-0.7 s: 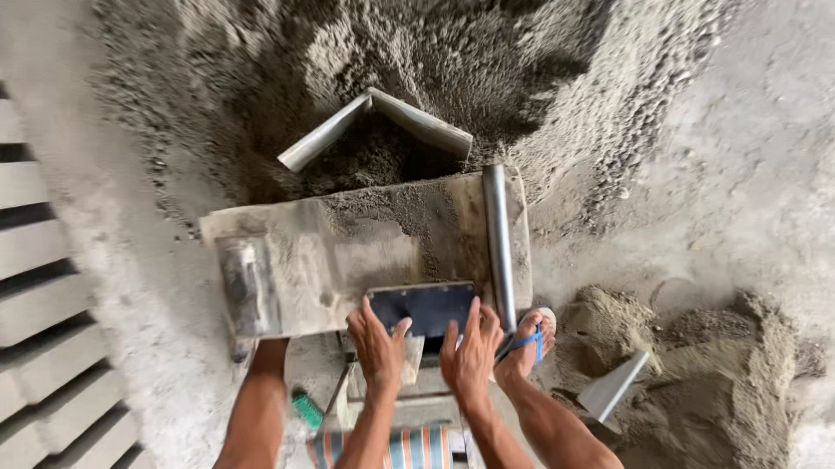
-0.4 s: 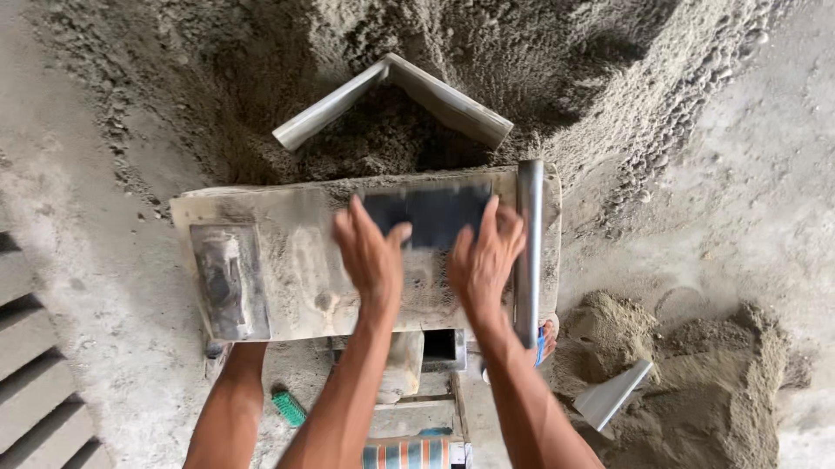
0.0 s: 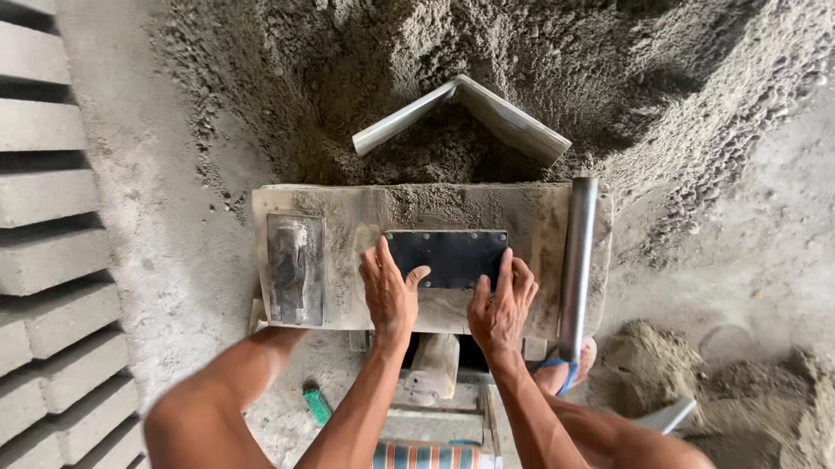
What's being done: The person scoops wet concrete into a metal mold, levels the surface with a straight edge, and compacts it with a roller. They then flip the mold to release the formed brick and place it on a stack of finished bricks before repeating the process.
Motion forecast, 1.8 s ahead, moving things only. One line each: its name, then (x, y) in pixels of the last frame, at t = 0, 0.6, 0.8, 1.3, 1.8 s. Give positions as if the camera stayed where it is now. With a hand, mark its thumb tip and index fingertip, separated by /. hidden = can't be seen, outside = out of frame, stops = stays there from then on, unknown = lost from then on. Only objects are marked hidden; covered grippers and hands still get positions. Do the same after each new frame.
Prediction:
metal brick mold with handles: (441, 354) (441, 354) (441, 354) (448, 335) (445, 386)
left hand: (429, 274)/(382, 246) (395, 281)/(387, 282) (400, 332)/(402, 330) (370, 324)/(356, 324) (342, 347)/(346, 356)
right hand: (486, 284)/(507, 254) (516, 302)/(521, 316) (507, 363)/(503, 358) (517, 337)/(532, 321) (543, 382)/(533, 405)

